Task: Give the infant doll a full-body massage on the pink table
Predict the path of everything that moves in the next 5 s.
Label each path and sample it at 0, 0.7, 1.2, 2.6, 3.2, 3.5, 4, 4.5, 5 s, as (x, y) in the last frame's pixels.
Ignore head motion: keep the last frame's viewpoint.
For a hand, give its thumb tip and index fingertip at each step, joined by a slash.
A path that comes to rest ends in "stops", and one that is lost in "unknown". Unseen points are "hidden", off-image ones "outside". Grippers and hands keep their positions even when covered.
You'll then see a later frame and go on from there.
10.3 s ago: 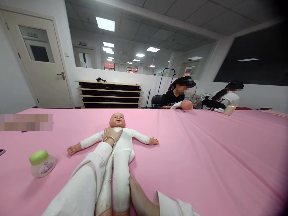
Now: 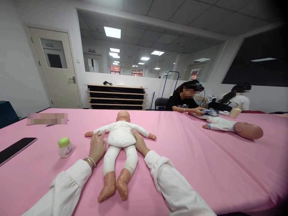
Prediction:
small jar with green lid: (66, 148) (66, 146) (102, 152) (77, 146) stops
left hand: (104, 140)/(105, 130) (74, 143)/(62, 133) (103, 155)/(103, 144) (125, 127)/(125, 118) (117, 130)/(117, 125) (116, 130)/(118, 125) (111, 130)/(113, 128) (104, 126)/(102, 122) (112, 131)/(113, 127)
right hand: (134, 135)/(131, 129) (116, 160)/(108, 160) (119, 155)/(115, 153) (123, 130)/(122, 123) (123, 138)/(119, 135) (130, 129)/(130, 122) (134, 132)/(133, 129) (145, 128)/(145, 122) (137, 131)/(135, 127)

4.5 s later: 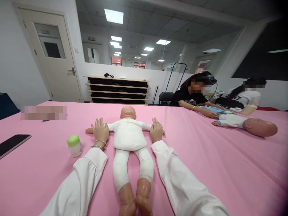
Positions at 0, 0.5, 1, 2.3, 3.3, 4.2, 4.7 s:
left hand: (106, 123)/(103, 118) (114, 129)/(116, 124) (113, 128)/(115, 125) (113, 129)/(115, 125) (117, 130)/(120, 124) (117, 130)/(120, 123) (109, 131)/(111, 126)
right hand: (153, 126)/(152, 119) (142, 129)/(140, 124) (144, 130)/(141, 127) (150, 129)/(148, 130) (137, 132)/(135, 125) (139, 131)/(137, 123) (147, 133)/(143, 127)

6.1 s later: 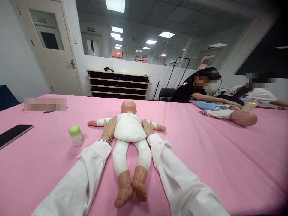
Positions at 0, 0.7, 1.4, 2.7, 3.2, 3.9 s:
left hand: (116, 123)/(118, 117) (116, 124)/(117, 117) (102, 124)/(97, 116) (124, 140)/(127, 128) (123, 141)/(129, 132) (121, 140)/(130, 134)
right hand: (140, 124)/(141, 119) (138, 126)/(138, 119) (157, 126)/(159, 120) (139, 139)/(135, 128) (138, 141)/(133, 133) (140, 135)/(135, 128)

